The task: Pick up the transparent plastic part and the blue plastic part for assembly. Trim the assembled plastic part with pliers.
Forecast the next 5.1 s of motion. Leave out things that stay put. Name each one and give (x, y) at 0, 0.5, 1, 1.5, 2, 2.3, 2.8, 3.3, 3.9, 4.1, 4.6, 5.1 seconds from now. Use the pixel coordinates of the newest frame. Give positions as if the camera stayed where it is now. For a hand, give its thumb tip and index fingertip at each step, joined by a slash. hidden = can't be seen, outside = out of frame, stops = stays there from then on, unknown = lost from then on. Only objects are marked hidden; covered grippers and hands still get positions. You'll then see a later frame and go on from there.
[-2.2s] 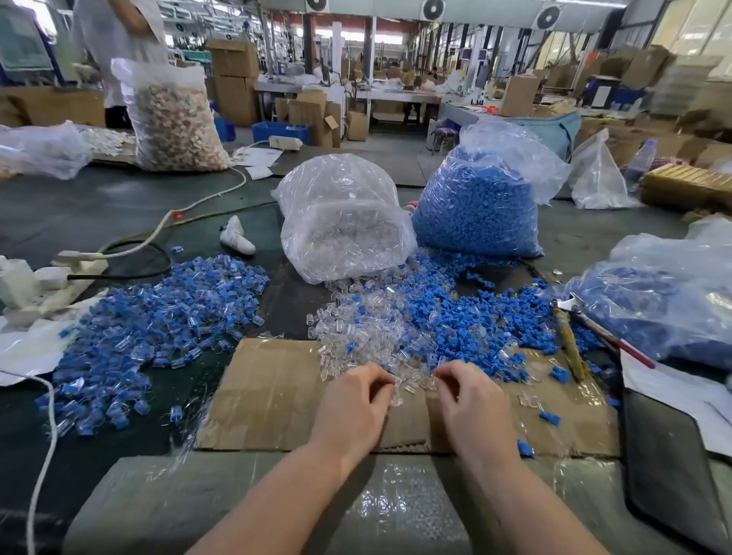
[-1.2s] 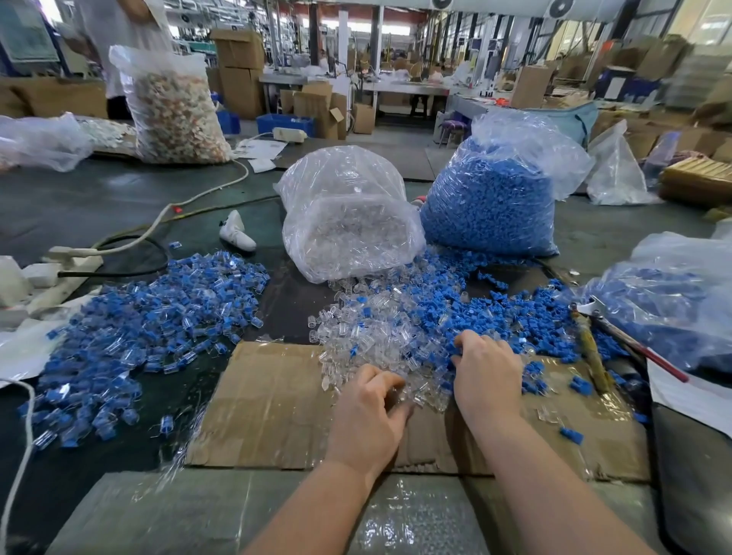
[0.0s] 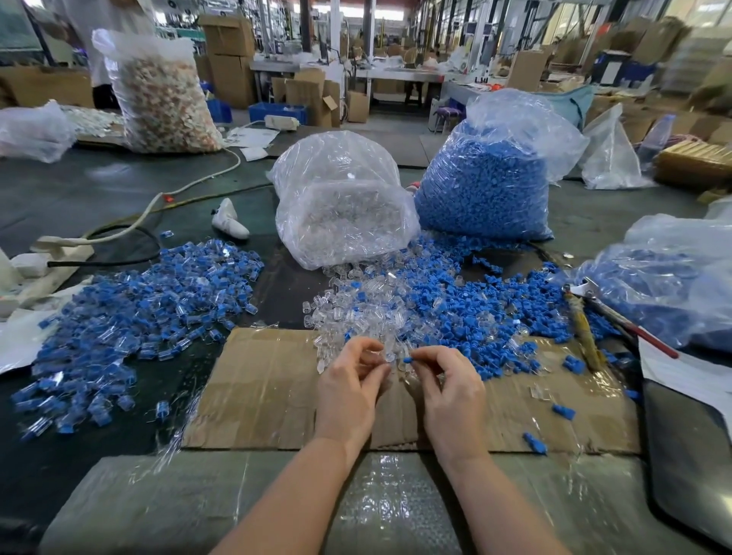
pliers with red and taped yellow handles: (596, 320) (596, 320) (596, 320) (596, 320) (596, 320) (581, 307) (534, 307) (437, 386) (433, 392) stops
small blue plastic part: (407, 359) (400, 363) (395, 363) (395, 364) (397, 365) (398, 364) (398, 361) (386, 346) stops
left hand: (385, 367)/(389, 351) (393, 372)/(396, 359) (396, 370)/(397, 366) (394, 369)/(395, 364) (394, 370)/(395, 362) (395, 369)/(397, 363) (394, 364)/(393, 357) (385, 351)/(381, 346) (381, 349)/(380, 345) (378, 349)/(378, 345) (373, 352)/(373, 347) (376, 351)/(376, 351)
right hand: (415, 363)/(407, 357) (403, 370)/(402, 364) (406, 376)/(398, 366) (528, 322)/(545, 297) (580, 339)/(620, 303) (578, 343)/(623, 308) (521, 328)/(529, 338) (446, 442)/(419, 405) (452, 447)/(414, 421) (453, 445)/(415, 420) (450, 440)/(412, 417) (445, 434)/(415, 413)

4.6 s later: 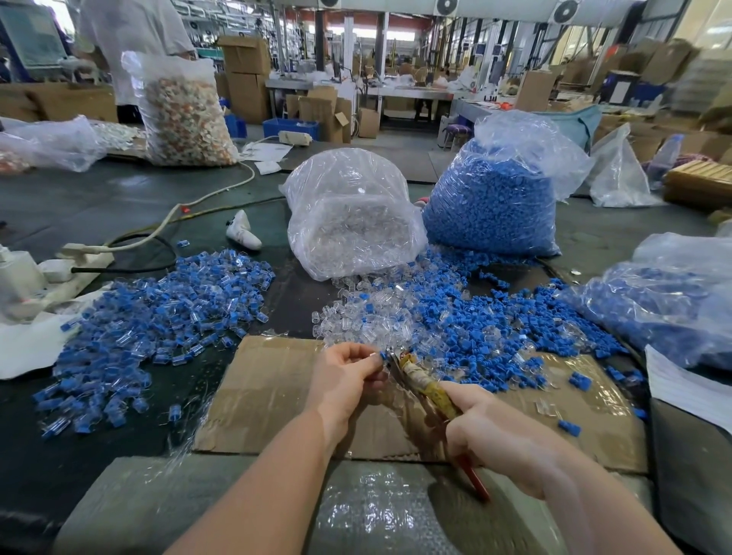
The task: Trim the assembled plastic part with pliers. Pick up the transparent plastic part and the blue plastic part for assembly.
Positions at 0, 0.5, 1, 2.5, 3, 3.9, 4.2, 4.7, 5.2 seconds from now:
pliers with red and taped yellow handles: (433, 400) (435, 402) (435, 394) (495, 347) (505, 358) stops
small blue plastic part: (383, 356) (387, 357) (391, 349) (384, 369) (386, 377) (366, 365) (306, 355) (298, 371) (291, 387)
small transparent plastic part: hidden hidden hidden (380, 366) (381, 375) (359, 371) (300, 361) (291, 374) (282, 388)
left hand: (379, 362)/(379, 357) (382, 361)/(382, 361) (386, 352)/(387, 350) (377, 363)/(386, 353) (384, 367)/(391, 359) (378, 362)/(371, 345) (313, 351)/(301, 329) (323, 352)/(314, 330) (409, 395)/(412, 381)
right hand: (454, 451)/(416, 427) (449, 444)/(419, 423) (445, 437)/(427, 421) (475, 352)/(516, 330) (387, 380)/(387, 374) (420, 375)/(413, 372) (420, 380)/(413, 372) (426, 371)/(417, 364) (447, 371)/(438, 361)

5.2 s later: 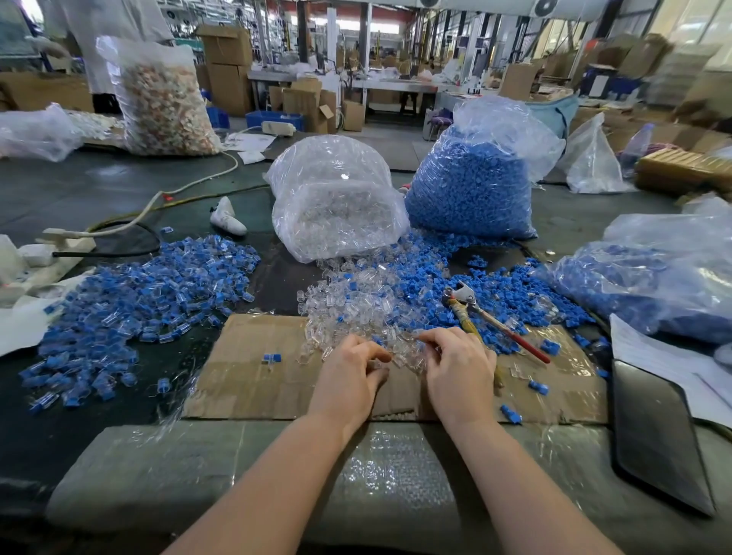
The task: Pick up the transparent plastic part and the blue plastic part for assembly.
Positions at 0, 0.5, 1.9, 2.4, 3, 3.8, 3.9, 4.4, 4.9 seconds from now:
small blue plastic part: hidden (428, 347) (396, 342) (296, 318) (283, 331) stops
small transparent plastic part: (379, 363) (381, 357) (379, 338) (289, 320) (278, 337) stops
small blue plastic part: hidden hidden hidden hidden (425, 349) (404, 336) (399, 339) (391, 348) (391, 351)
small transparent plastic part: hidden hidden hidden hidden (365, 338) (378, 340) (379, 337) (385, 347) (388, 348)
left hand: (390, 362)/(393, 349) (389, 366)/(388, 343) (383, 345)/(386, 322) (293, 315)/(291, 303) (368, 339)/(374, 324) (382, 343)/(383, 335) (382, 343)/(383, 334) (386, 351)/(391, 342) (390, 353)/(394, 346)
right hand: (426, 339)/(418, 331) (436, 337)/(430, 333) (401, 345)/(398, 343) (425, 335)/(423, 330) (440, 340)/(429, 332) (410, 338)/(411, 345) (402, 342)/(402, 345) (395, 357)/(394, 353) (395, 354)/(394, 350)

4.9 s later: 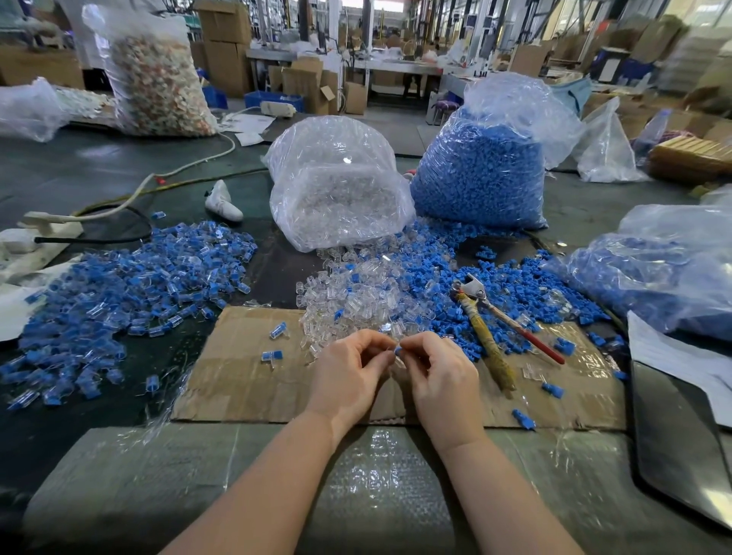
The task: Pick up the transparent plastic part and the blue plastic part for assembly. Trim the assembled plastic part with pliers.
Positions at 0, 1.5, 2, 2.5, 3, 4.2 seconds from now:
pliers with red and taped yellow handles: (492, 323) (487, 320) (484, 316) (430, 349) (429, 360) (446, 326)
small blue plastic part: (397, 350) (390, 340) (389, 336) (383, 312) (383, 315) (367, 312)
small transparent plastic part: (393, 347) (383, 337) (383, 334) (379, 312) hidden hidden
left hand: (395, 352)/(401, 345) (388, 341)/(392, 331) (385, 337)/(389, 328) (379, 314)/(382, 306) (374, 315)/(379, 309) (360, 309)/(363, 304)
right hand: (402, 353)/(400, 349) (475, 336)/(514, 316) (478, 318)/(509, 317) (430, 357)/(436, 377) (432, 395)/(428, 385) (437, 367)/(432, 326)

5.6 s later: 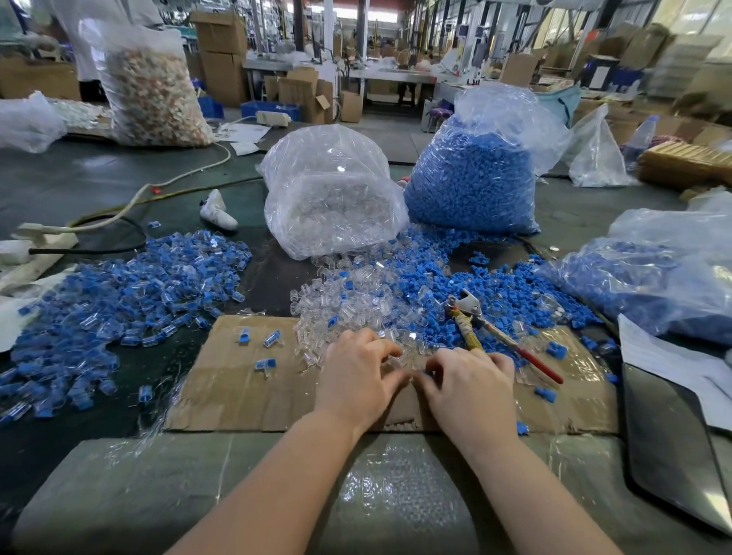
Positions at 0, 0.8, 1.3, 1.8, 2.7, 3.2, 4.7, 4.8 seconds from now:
pliers with red and taped yellow handles: (486, 333) (486, 333) (486, 333) (486, 333) (486, 333) (486, 333) (478, 328) (466, 316)
small blue plastic part: hidden (420, 348) (405, 352) (402, 354) (396, 356) (395, 357) (388, 346) (383, 339)
small transparent plastic part: (400, 364) (389, 351) (393, 349) (392, 351) (389, 353) (389, 353) (380, 343) (377, 336)
left hand: (417, 362)/(405, 339) (390, 350)/(395, 342) (388, 351)/(395, 344) (387, 352)/(392, 344) (388, 354)/(398, 344) (392, 356)/(397, 349) (384, 346)/(387, 339) (379, 340)/(380, 332)
right hand: (415, 367)/(429, 375) (426, 353)/(423, 347) (408, 356)/(411, 347) (404, 359)/(410, 351) (399, 364)/(395, 344) (398, 364)/(394, 350) (474, 333)/(503, 332) (462, 321)/(486, 323)

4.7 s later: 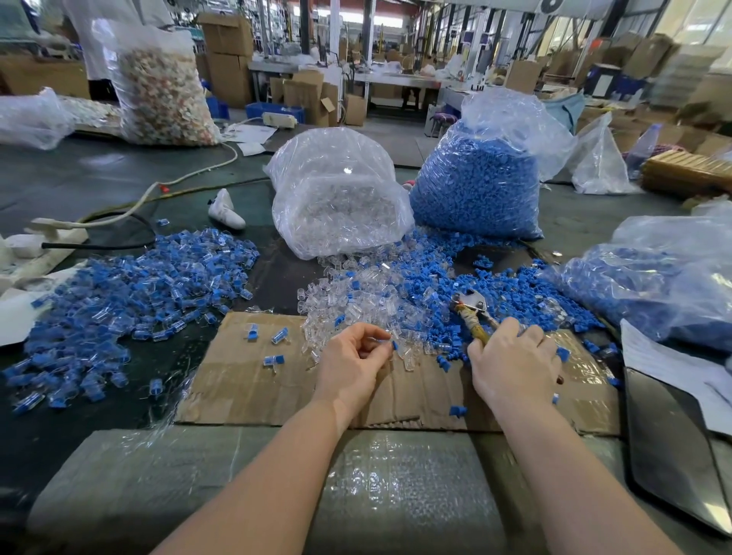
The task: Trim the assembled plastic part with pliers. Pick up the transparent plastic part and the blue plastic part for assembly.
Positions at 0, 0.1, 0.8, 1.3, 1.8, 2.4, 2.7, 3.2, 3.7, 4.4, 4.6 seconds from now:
pliers with red and taped yellow handles: (484, 328) (472, 317) (415, 353) (415, 350) (416, 348) (488, 331) (500, 338) stops
small blue plastic part: (395, 344) (390, 338) (368, 314) (367, 311) (366, 312) (336, 316) (321, 318) (297, 322) stops
small transparent plastic part: (387, 342) (384, 335) hidden hidden hidden hidden hidden (303, 324) stops
small blue plastic part: hidden hidden hidden hidden hidden (458, 411) (458, 411) hidden hidden (419, 348) (419, 348)
left hand: (390, 345)/(394, 338) (386, 339)/(387, 331) (362, 314)/(362, 308) (359, 313)/(362, 305) (360, 312)/(363, 304) (282, 306)/(286, 299) (356, 323)/(358, 312) (409, 352)/(409, 333) (396, 346)/(401, 330) (398, 350)/(395, 333) (399, 350)/(395, 344)
right hand: (478, 334)/(507, 334) (467, 322)/(490, 325) (419, 383)/(421, 373) (414, 372)/(412, 367) (400, 369)/(410, 376) (465, 337)/(503, 321) (468, 332)/(500, 303) (438, 377)/(429, 377) (421, 341)/(417, 337) (427, 347)/(419, 338) (425, 347)/(419, 340)

